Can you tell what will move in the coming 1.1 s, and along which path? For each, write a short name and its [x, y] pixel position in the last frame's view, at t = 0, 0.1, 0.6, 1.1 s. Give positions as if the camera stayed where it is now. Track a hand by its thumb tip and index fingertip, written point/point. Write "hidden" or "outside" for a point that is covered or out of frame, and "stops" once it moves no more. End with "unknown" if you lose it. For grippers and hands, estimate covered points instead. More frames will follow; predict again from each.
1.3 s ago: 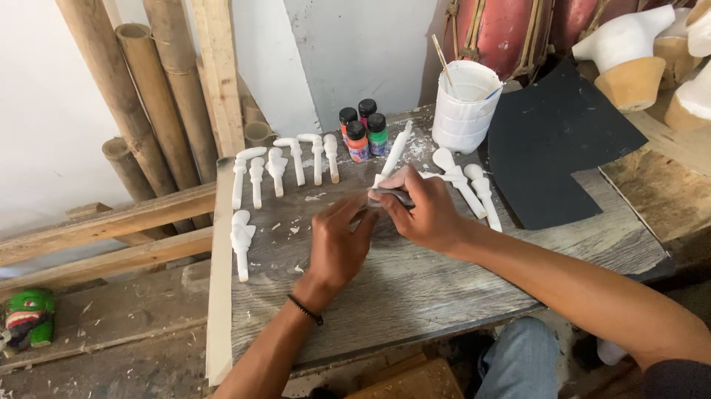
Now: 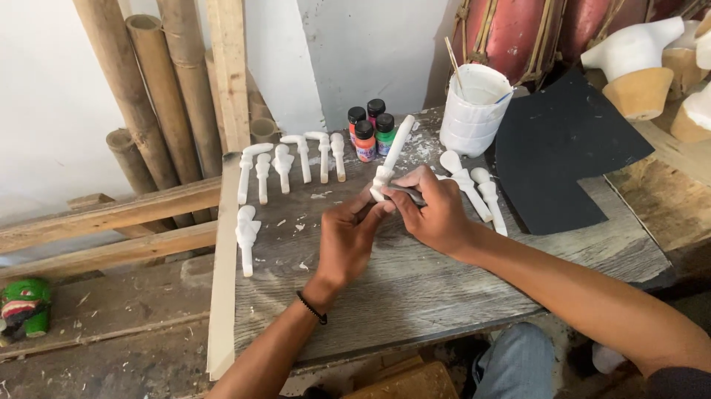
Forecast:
white carved puppet arm piece: [392, 157] [392, 159] [387, 161] [402, 168]
left hand: [392, 204]/[387, 186] [394, 206]/[390, 187] [389, 208]/[387, 190] [390, 220]/[391, 207]

